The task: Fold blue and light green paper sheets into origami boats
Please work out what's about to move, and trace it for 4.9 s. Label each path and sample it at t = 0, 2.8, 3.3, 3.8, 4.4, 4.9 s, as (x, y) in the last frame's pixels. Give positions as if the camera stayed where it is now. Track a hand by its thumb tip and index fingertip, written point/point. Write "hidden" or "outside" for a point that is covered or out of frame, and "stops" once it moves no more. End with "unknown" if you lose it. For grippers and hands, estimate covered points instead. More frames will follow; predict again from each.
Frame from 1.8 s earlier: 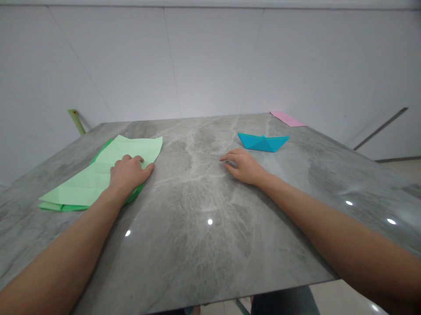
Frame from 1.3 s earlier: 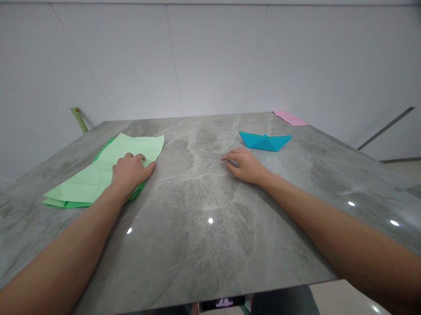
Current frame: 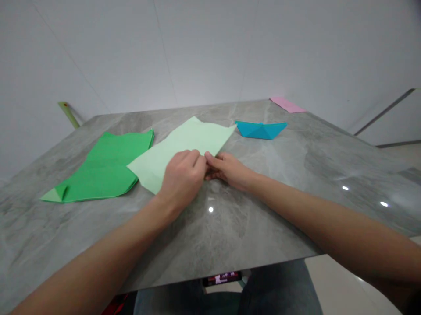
light green paper sheet: (181, 151) (218, 191) (218, 191) (218, 191) (208, 159) (206, 160)

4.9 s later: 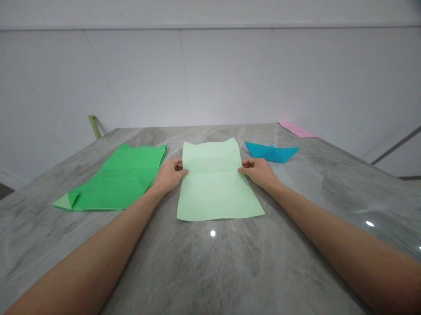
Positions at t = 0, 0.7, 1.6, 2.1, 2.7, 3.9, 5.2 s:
light green paper sheet: (214, 178) (216, 172) (210, 168) (213, 167) (211, 163) (218, 172) (220, 188)
blue origami boat: (272, 154) (272, 154) (270, 152) (285, 154) stops
left hand: (188, 171)/(190, 164) (188, 165)/(185, 172) (193, 179)/(203, 175) (196, 181)/(204, 175) (202, 182)/(203, 170) (204, 183)/(203, 172) (211, 191)/(215, 178)
right hand: (240, 171)/(238, 169) (241, 164)/(243, 170) (272, 153)/(274, 141) (266, 152)/(271, 149) (244, 162)/(259, 149) (233, 176)/(226, 151) (224, 187)/(213, 188)

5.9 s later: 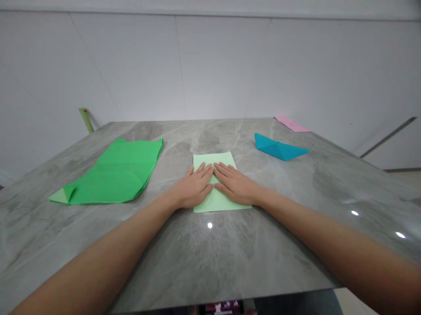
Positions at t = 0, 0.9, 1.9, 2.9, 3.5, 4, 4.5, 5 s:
left hand: (213, 186)/(213, 169) (209, 167)/(200, 157) (215, 173)/(210, 160) (223, 178)/(209, 159) (234, 201)/(236, 181) (225, 189)/(231, 177) (223, 200)/(232, 201) (219, 177)/(222, 179)
right hand: (214, 186)/(211, 170) (214, 173)/(221, 159) (220, 173)/(226, 160) (225, 174)/(229, 161) (226, 160)/(224, 152) (226, 166)/(223, 155) (234, 162)/(241, 147) (230, 162)/(229, 154)

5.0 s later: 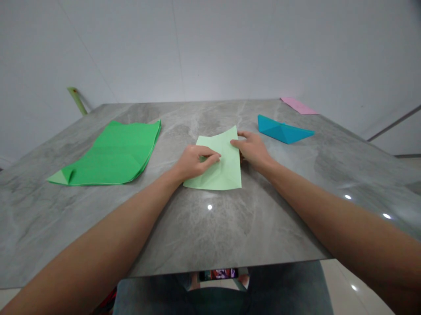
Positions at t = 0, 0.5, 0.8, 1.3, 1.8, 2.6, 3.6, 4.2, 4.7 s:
light green paper sheet: (217, 161) (209, 148) (214, 150) (218, 149) (221, 139) (220, 166) (217, 157) (217, 164) (210, 165)
left hand: (219, 158)/(221, 161) (216, 147)/(209, 147) (196, 147)/(199, 142) (202, 143)/(194, 147) (199, 139)/(201, 134) (216, 163)/(213, 148) (207, 139)/(202, 133) (205, 136)/(206, 151) (202, 135)/(201, 145)
right hand: (230, 143)/(230, 136) (226, 140)/(209, 144) (224, 136)/(228, 121) (231, 139)/(226, 134) (232, 139)/(229, 136) (228, 157)/(215, 159) (223, 139)/(224, 144) (227, 133)/(227, 150) (222, 139)/(226, 155)

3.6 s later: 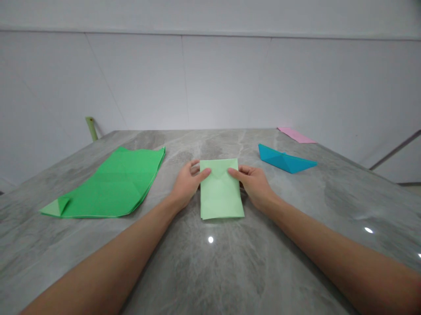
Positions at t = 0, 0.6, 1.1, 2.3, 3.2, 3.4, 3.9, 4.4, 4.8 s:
light green paper sheet: (220, 188) (221, 197) (214, 198) (214, 199) (214, 198) (217, 198) (224, 208) (218, 203) (226, 202)
left hand: (210, 169)/(206, 162) (209, 166)/(209, 181) (205, 165)/(204, 175) (206, 166)/(204, 176) (206, 166)/(204, 176) (209, 168)/(206, 176) (216, 176)/(216, 182) (211, 173)/(213, 173) (237, 209)/(231, 184)
right hand: (227, 170)/(227, 175) (231, 165)/(230, 181) (226, 171)/(230, 187) (228, 170)/(234, 187) (227, 171)/(233, 187) (229, 171)/(233, 185) (228, 170)/(233, 185) (225, 174)/(228, 185) (229, 178)/(234, 167)

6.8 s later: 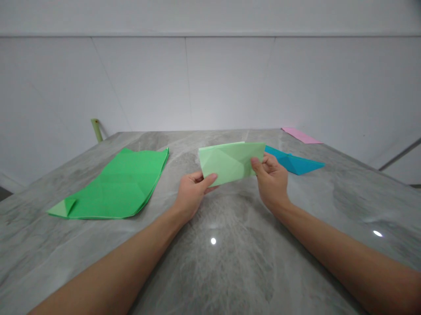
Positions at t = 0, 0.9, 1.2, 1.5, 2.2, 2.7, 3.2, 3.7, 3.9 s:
light green paper sheet: (232, 162) (235, 161) (232, 164) (228, 175) (226, 184) (231, 193) (234, 197) (230, 195) (225, 185)
left hand: (218, 175)/(219, 174) (226, 180)/(222, 181) (220, 177)/(208, 184) (215, 173)/(207, 167) (211, 173)/(208, 182) (220, 178)/(215, 192) (222, 179)/(216, 193) (217, 176)/(214, 190) (204, 176)/(205, 170)
right hand: (252, 159)/(250, 164) (256, 158)/(257, 167) (254, 160)/(257, 169) (244, 167)/(255, 157) (240, 168)/(242, 173) (234, 174)/(228, 165) (228, 178)/(219, 174) (225, 181)/(216, 174) (212, 201)/(208, 180)

